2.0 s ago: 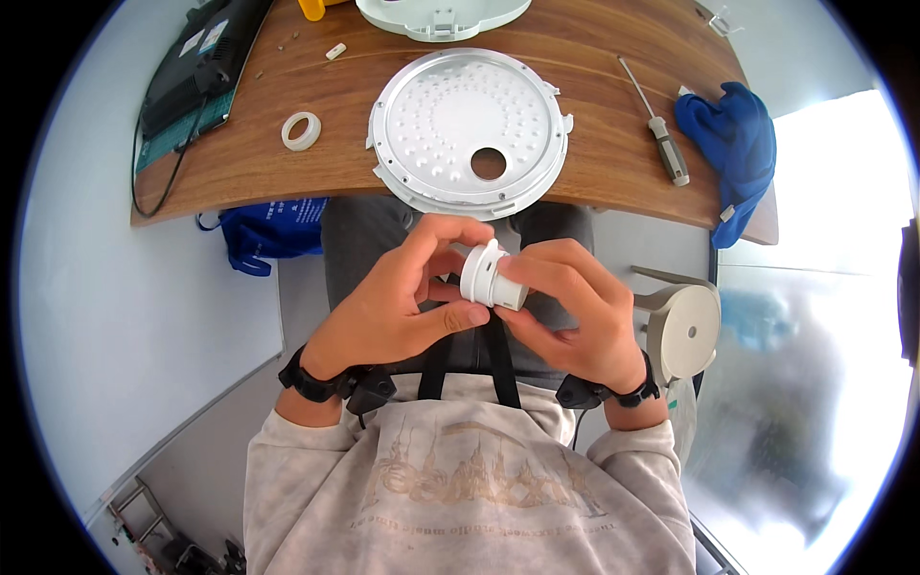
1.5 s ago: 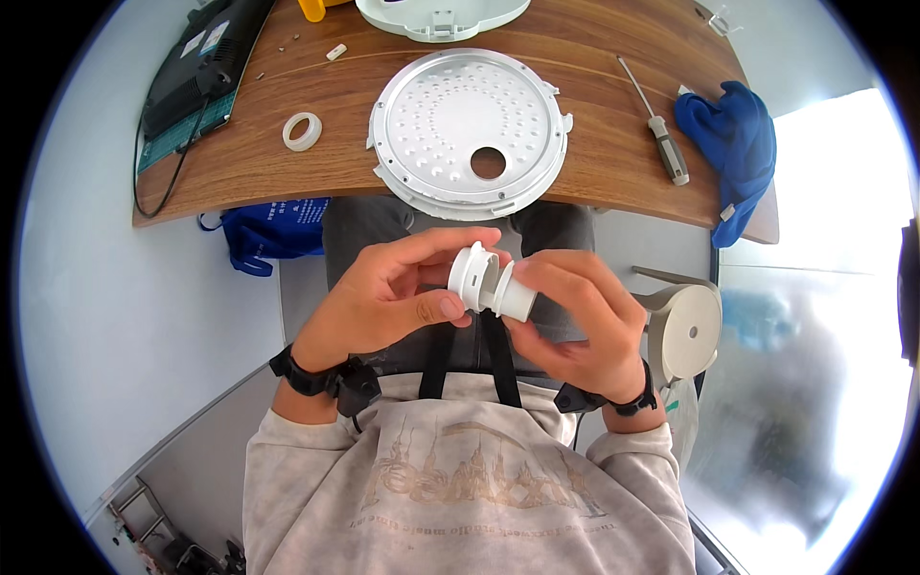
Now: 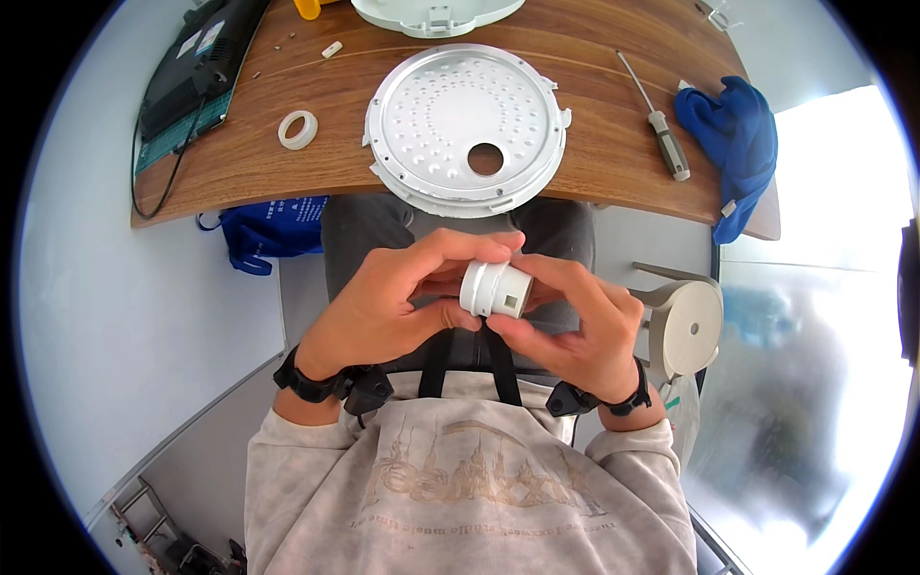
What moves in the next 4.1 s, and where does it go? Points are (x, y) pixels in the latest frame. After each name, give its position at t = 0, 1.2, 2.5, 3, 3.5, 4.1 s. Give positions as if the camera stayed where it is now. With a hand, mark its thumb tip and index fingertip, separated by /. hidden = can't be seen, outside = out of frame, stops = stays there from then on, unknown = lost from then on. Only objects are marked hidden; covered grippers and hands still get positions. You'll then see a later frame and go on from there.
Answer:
white plastic steam valve: (496, 289) (495, 277) (486, 261) (537, 236) (607, 167) (595, 164)
left hand: (486, 325)/(499, 251) (476, 303)/(499, 239) (468, 297)/(482, 247) (301, 144)/(290, 114) (330, 132)/(321, 98) (352, 101)/(362, 54)
right hand: (492, 318)/(514, 262) (492, 304)/(512, 273) (470, 292)/(493, 239) (517, 268)/(548, 213) (595, 186)/(625, 157) (588, 180)/(616, 155)

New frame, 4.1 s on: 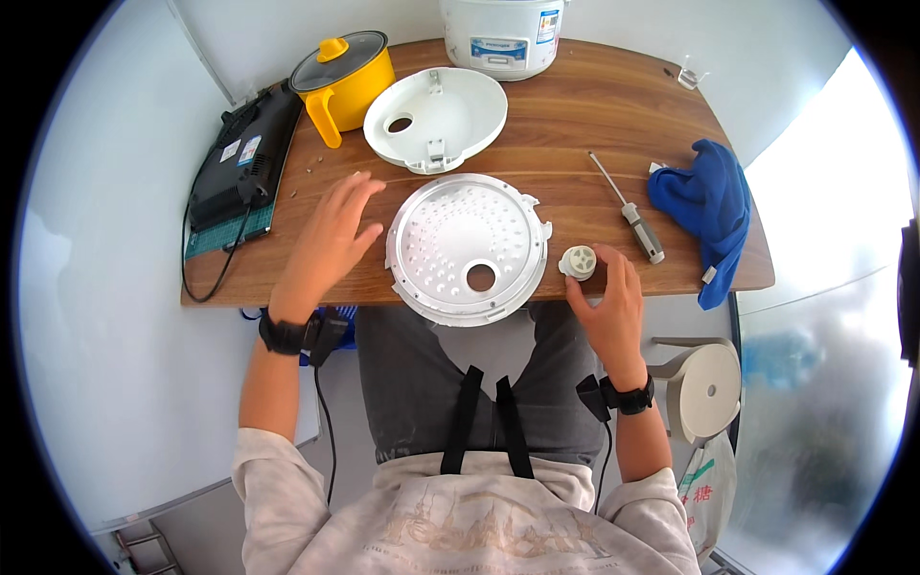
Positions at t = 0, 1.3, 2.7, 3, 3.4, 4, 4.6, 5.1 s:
white plastic steam valve: (578, 263) (572, 268) (498, 293) (495, 293) (490, 287) (502, 290) (508, 290) (510, 289)
white rice cooker lid: (436, 118) (415, 171) (506, 243) (496, 239) (484, 231) (478, 229) stops
left hand: (374, 226)/(378, 186) (324, 224)/(345, 184) (402, 300)/(434, 259) (399, 300)/(429, 259) (395, 301)/(419, 255) (403, 305)/(419, 256) (413, 311)/(423, 255) (402, 307)/(424, 258)
right hand: (574, 278)/(594, 252) (565, 288)/(582, 260) (521, 319)/(526, 266) (541, 313)/(532, 257) (594, 299)/(542, 259) (547, 320)/(521, 281) (546, 309)/(526, 277) (552, 308)/(531, 277)

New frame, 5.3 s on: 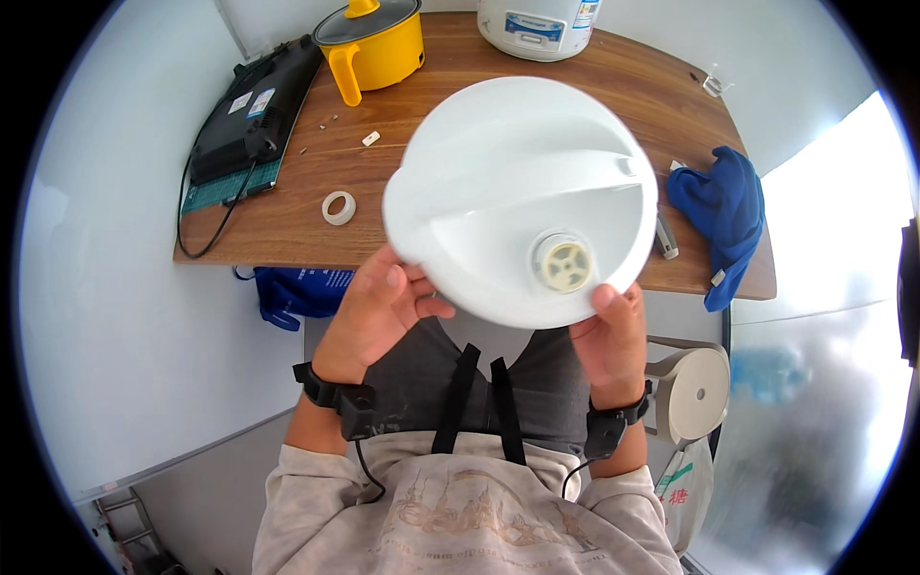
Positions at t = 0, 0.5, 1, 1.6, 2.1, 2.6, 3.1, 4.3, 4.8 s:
white plastic steam valve: (562, 263) (535, 282) (538, 294) (541, 307) (534, 319) (541, 315) (631, 335) (527, 310) (531, 304)
white rice cooker lid: (520, 201) (503, 219) (491, 213) (521, 245) (522, 247) (507, 235) (483, 220) (488, 231) (482, 223)
left hand: (391, 265)/(432, 231) (426, 275)/(453, 230) (403, 269)/(434, 227) (408, 306)/(451, 253) (418, 305)/(460, 253) (389, 295)/(439, 244) (397, 276)/(452, 226) (419, 286)/(464, 245) (429, 303)/(465, 247)
right hand: (602, 286)/(582, 249) (581, 304)/(558, 253) (619, 275)/(543, 246) (566, 313)/(536, 269) (550, 333)/(533, 283) (581, 331)/(565, 271) (612, 371)/(666, 311) (520, 346)/(540, 324) (529, 335)/(560, 291)

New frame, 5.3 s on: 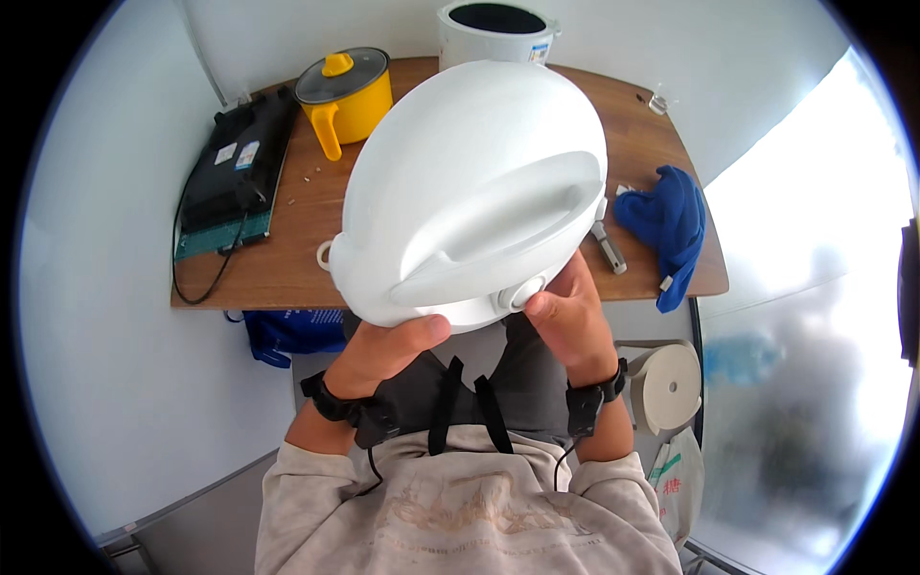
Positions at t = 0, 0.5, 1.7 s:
white plastic steam valve: (523, 293) (541, 128) (456, 263)
white rice cooker lid: (471, 197) (442, 53) (410, 260)
white silicone ring: (326, 256) hidden (267, 245)
left hand: (439, 325)/(442, 252) (438, 218)/(434, 142) (276, 270)/(258, 230)
right hand: (531, 301)/(527, 215) (554, 124)/(556, 50) (467, 303)/(461, 313)

